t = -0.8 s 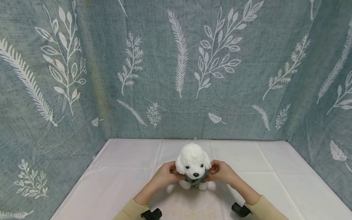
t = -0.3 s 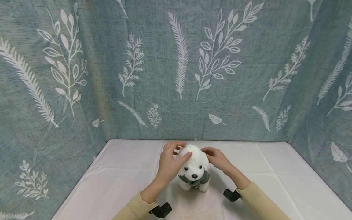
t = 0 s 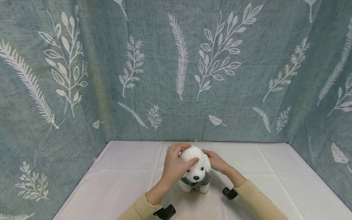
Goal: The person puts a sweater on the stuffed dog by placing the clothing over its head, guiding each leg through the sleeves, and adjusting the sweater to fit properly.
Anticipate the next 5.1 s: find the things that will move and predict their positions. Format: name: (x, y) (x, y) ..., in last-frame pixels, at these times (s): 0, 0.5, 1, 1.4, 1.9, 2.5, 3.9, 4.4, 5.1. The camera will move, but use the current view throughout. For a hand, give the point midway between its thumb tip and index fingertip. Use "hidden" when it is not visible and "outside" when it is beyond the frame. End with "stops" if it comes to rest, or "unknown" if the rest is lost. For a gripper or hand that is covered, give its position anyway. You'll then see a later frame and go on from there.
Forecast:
white stuffed dog: (195, 170) (192, 172) (187, 172) (187, 173) (185, 169) (182, 167) (184, 169) stops
green dog sweater: (196, 182) (196, 184) (192, 180) (191, 181) (186, 175) (184, 174) (186, 175) (190, 178) (189, 178)
left hand: (187, 151) (183, 151) (176, 148) (177, 150) (173, 144) (172, 146) (175, 149) stops
right hand: (190, 152) (191, 158) (192, 164) (189, 158) (190, 162) (189, 167) (187, 181) (196, 186) (192, 164)

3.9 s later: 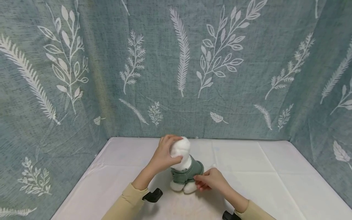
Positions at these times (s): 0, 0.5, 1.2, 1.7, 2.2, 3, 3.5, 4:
left hand: (176, 146) (175, 147) (175, 148) (175, 148) (175, 149) (167, 137) (168, 140) (167, 143)
right hand: (187, 178) (197, 182) (193, 161) (189, 160) (190, 161) (184, 157) (176, 158) (180, 153)

